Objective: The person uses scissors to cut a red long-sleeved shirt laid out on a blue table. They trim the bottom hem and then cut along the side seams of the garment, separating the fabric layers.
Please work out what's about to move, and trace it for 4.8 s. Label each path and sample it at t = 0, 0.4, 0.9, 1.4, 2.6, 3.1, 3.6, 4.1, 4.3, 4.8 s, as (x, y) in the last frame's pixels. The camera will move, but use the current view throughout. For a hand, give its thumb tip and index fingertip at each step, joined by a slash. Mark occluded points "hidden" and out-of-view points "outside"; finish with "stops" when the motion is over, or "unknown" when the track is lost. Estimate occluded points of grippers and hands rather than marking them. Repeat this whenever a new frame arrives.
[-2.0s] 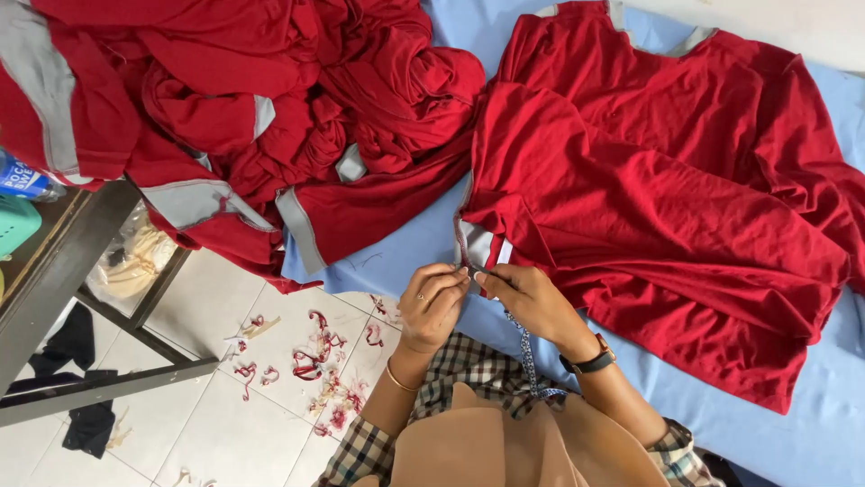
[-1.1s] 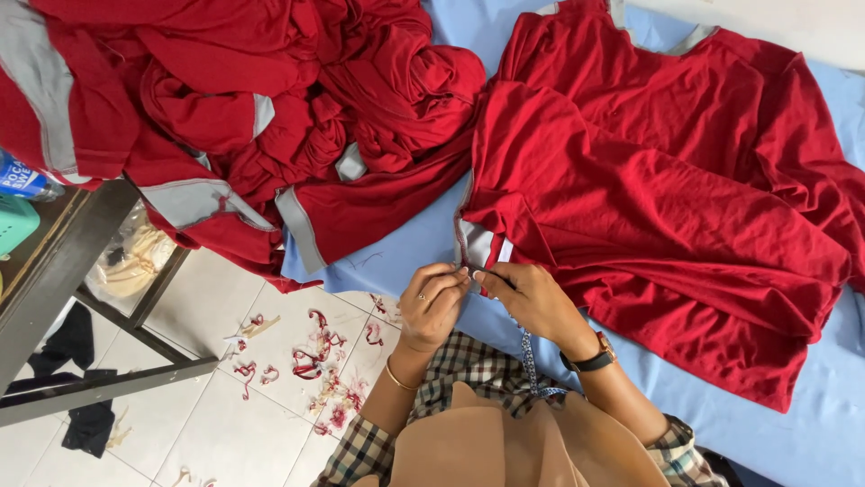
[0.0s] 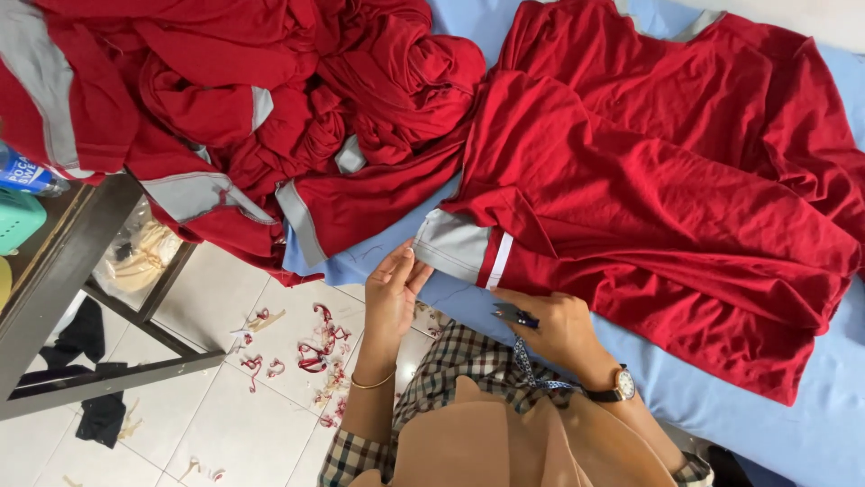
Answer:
red long-sleeved shirt with grey trim: (665, 189) (664, 191) (663, 182) (663, 182) (690, 184) (661, 166) (671, 167) (655, 164) stops
dark blue thread snips with lanyard: (516, 315) (520, 320) (620, 351) hidden (842, 422) (780, 384) (733, 348) (704, 331) (690, 334) (691, 335)
left hand: (410, 254)/(412, 243) (442, 269)/(436, 262) (376, 271)/(387, 277) (387, 238)/(383, 246) (490, 165)/(498, 165) (562, 246)/(579, 229) (663, 322)/(661, 302) (634, 307)/(641, 282) (645, 312)/(649, 292) (628, 301)/(631, 302)
right hand: (509, 320)/(499, 295) (512, 322)/(500, 303) (622, 342)/(605, 337) outside (795, 401)/(792, 398) (761, 357)/(741, 363) (675, 345)/(685, 320) (663, 315)/(657, 314) (651, 321)/(650, 324) (653, 320)/(649, 327)

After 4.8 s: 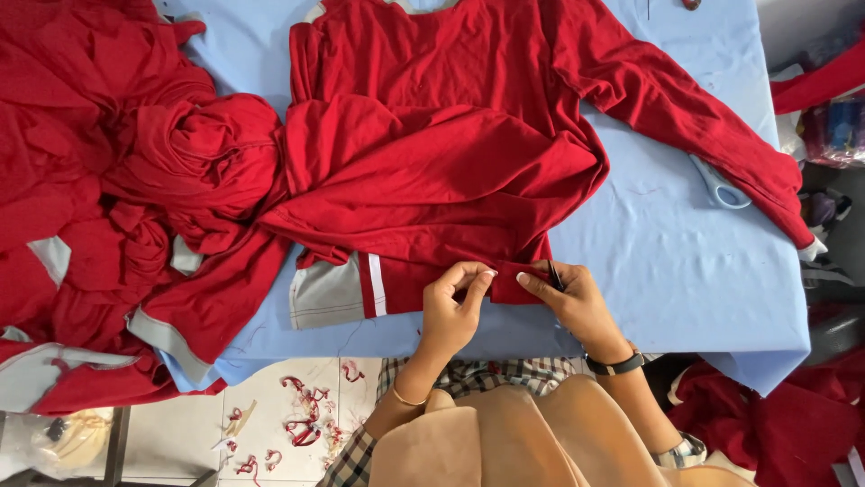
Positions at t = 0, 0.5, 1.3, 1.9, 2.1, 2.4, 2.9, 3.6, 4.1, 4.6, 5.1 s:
dark blue thread snips with lanyard: (554, 277) (541, 300) (516, 307) (556, 316) (535, 356) (529, 359) (529, 356) (482, 352) (489, 355) (525, 325) (513, 326)
left hand: (489, 274)/(494, 271) (486, 276)/(490, 275) (502, 291)/(503, 293) (464, 291)/(471, 298) (452, 307)/(459, 311) (463, 334)/(456, 321) (466, 345)/(471, 360) (458, 359)/(462, 373) (455, 373)/(455, 385) (470, 350)/(442, 310) (456, 334)/(457, 330)
right hand: (519, 279)/(520, 286) (532, 303)/(530, 289) (512, 310)/(534, 320) (518, 313)/(524, 306) (519, 336)/(519, 342) (517, 342)/(523, 348) (516, 341)/(517, 339) (478, 354)/(494, 355) (479, 360)/(495, 358) (502, 323)/(522, 337) (490, 326)/(516, 341)

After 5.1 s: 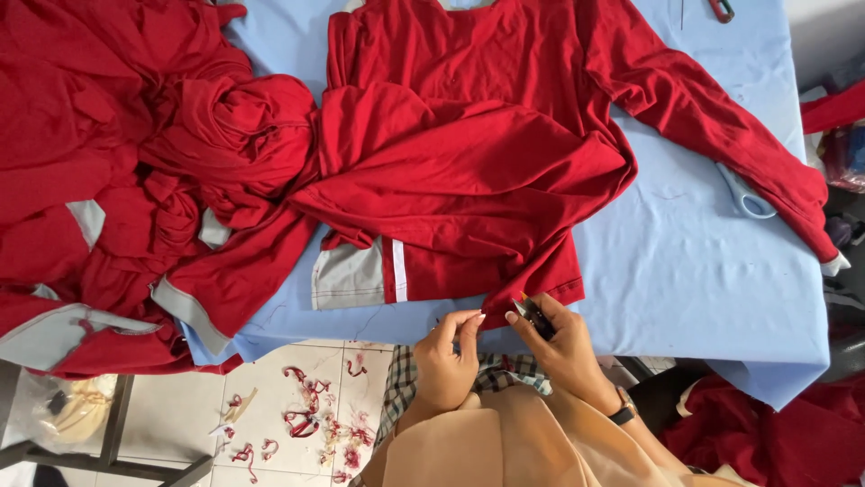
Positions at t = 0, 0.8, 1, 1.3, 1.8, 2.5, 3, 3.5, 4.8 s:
dark blue thread snips with lanyard: (534, 317) (512, 333) (507, 327) (515, 326) (503, 328) (524, 332) (535, 324) (649, 331) (596, 314)
left hand: (477, 320)/(478, 316) (477, 327)/(477, 327) (482, 331)/(482, 334) (479, 330)/(480, 334) (480, 331)/(480, 335) (476, 331)/(480, 337) (399, 348)/(412, 375) (165, 419)/(153, 422) (475, 349)/(491, 346)
right hand: (510, 315)/(536, 331) (503, 336)/(518, 332) (503, 331)/(513, 329) (509, 330)/(520, 330) (501, 333)/(512, 334) (511, 333)/(524, 336) (513, 334)/(526, 311) (623, 333)/(624, 323) (567, 308)/(569, 303)

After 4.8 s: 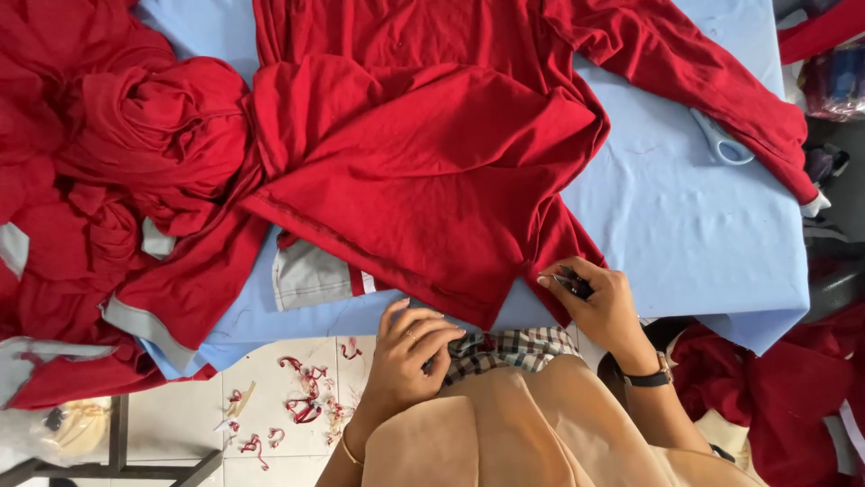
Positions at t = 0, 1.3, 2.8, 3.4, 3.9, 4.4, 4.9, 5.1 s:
dark blue thread snips with lanyard: (572, 284) (524, 277) (496, 336) (492, 338) (497, 339) (492, 339) (513, 343) (499, 333)
left hand: (447, 335)/(464, 331) (509, 273)/(501, 277) (471, 347)/(475, 345) (474, 349)/(475, 358) (470, 351)/(472, 357) (474, 351)/(472, 363) (409, 403)/(397, 395) (397, 396)/(390, 386)
right hand: (541, 281)/(544, 275) (523, 285)/(540, 293) (497, 338)/(524, 343) (494, 340)/(511, 345) (496, 344)/(516, 349) (506, 352)/(513, 354) (492, 349)/(509, 331) (497, 332)/(479, 298)

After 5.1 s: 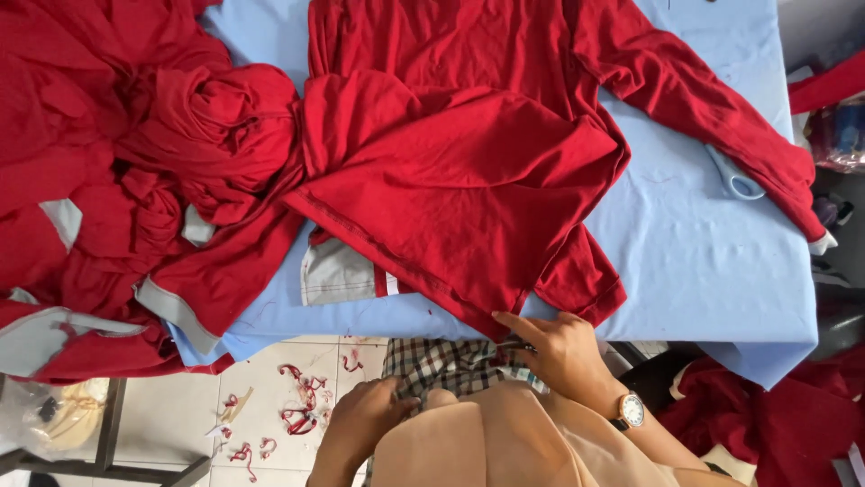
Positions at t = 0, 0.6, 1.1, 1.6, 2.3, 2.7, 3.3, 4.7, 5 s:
red long-sleeved shirt with grey trim: (462, 138) (510, 174) (509, 210) (567, 166) (502, 131) (485, 116) (471, 126) (475, 120) (486, 125)
dark blue thread snips with lanyard: (518, 346) hidden hidden hidden (698, 334) (606, 298) (560, 271) (648, 223) (648, 223)
large scissors with light blue handles: (730, 172) (730, 172) (730, 172) (730, 172) (730, 172) (730, 172) (730, 172) (701, 215) (703, 234)
left hand: (412, 403)/(404, 393) (347, 250)/(361, 233) (280, 253)/(285, 301) (216, 73)/(219, 41) (236, 12)/(264, 11) (331, 68)/(315, 51) (428, 235)/(416, 198) (426, 233)/(439, 225) (461, 228)/(453, 246)

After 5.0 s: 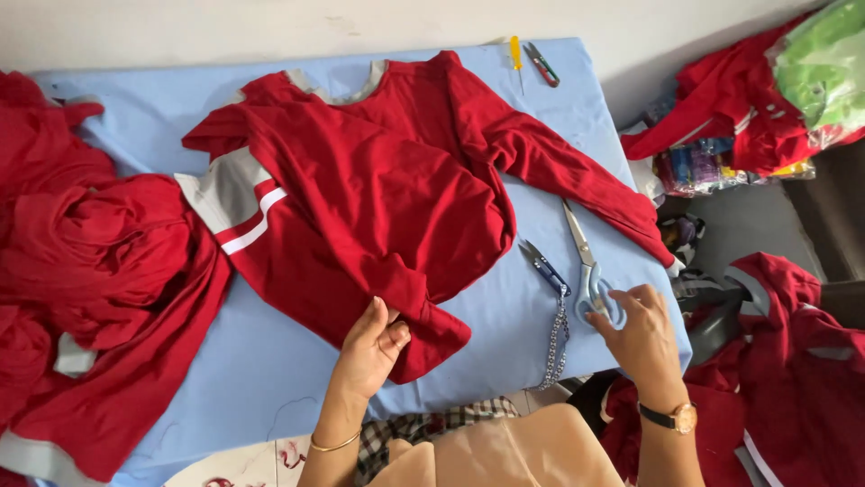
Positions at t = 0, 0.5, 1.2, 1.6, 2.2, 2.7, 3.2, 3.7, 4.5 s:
red long-sleeved shirt with grey trim: (392, 200) (376, 204) (375, 203) (369, 212) (383, 202) (381, 205) (370, 199) stops
large scissors with light blue handles: (589, 272) (608, 313) (467, 377) (470, 376) (457, 349) (434, 340) (459, 348) (465, 349) (477, 377)
left hand: (381, 301)/(375, 320) (360, 303)/(365, 300) (339, 366)/(342, 352) (337, 373)/(340, 346) (346, 369)/(336, 344) (336, 371)/(340, 362) (331, 377)/(339, 360) (332, 380)/(342, 361) (354, 382)/(361, 363)
right hand: (589, 316)/(604, 298) (616, 346)/(597, 335) (465, 437)/(484, 414) (478, 419)/(497, 390) (495, 363)/(492, 350) (487, 317)/(484, 326) (487, 386)/(483, 348) (492, 384)/(492, 363) (492, 403)/(509, 384)

